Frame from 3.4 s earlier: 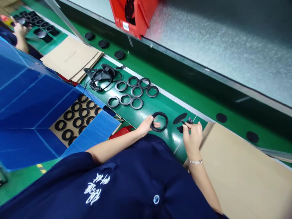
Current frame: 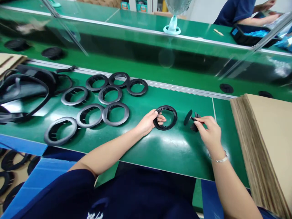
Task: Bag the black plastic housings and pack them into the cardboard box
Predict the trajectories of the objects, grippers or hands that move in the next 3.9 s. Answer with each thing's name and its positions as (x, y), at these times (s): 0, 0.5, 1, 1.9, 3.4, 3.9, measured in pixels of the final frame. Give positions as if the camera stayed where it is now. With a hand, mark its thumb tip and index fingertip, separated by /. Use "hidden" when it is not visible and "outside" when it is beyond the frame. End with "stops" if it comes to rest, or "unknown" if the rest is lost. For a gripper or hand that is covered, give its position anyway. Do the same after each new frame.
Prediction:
black round plastic flap insert: (192, 120) (168, 120) (166, 121) stops
right hand: (193, 121)/(192, 120) (168, 124)/(169, 125) (168, 124)/(167, 125) (166, 125)/(166, 125) stops

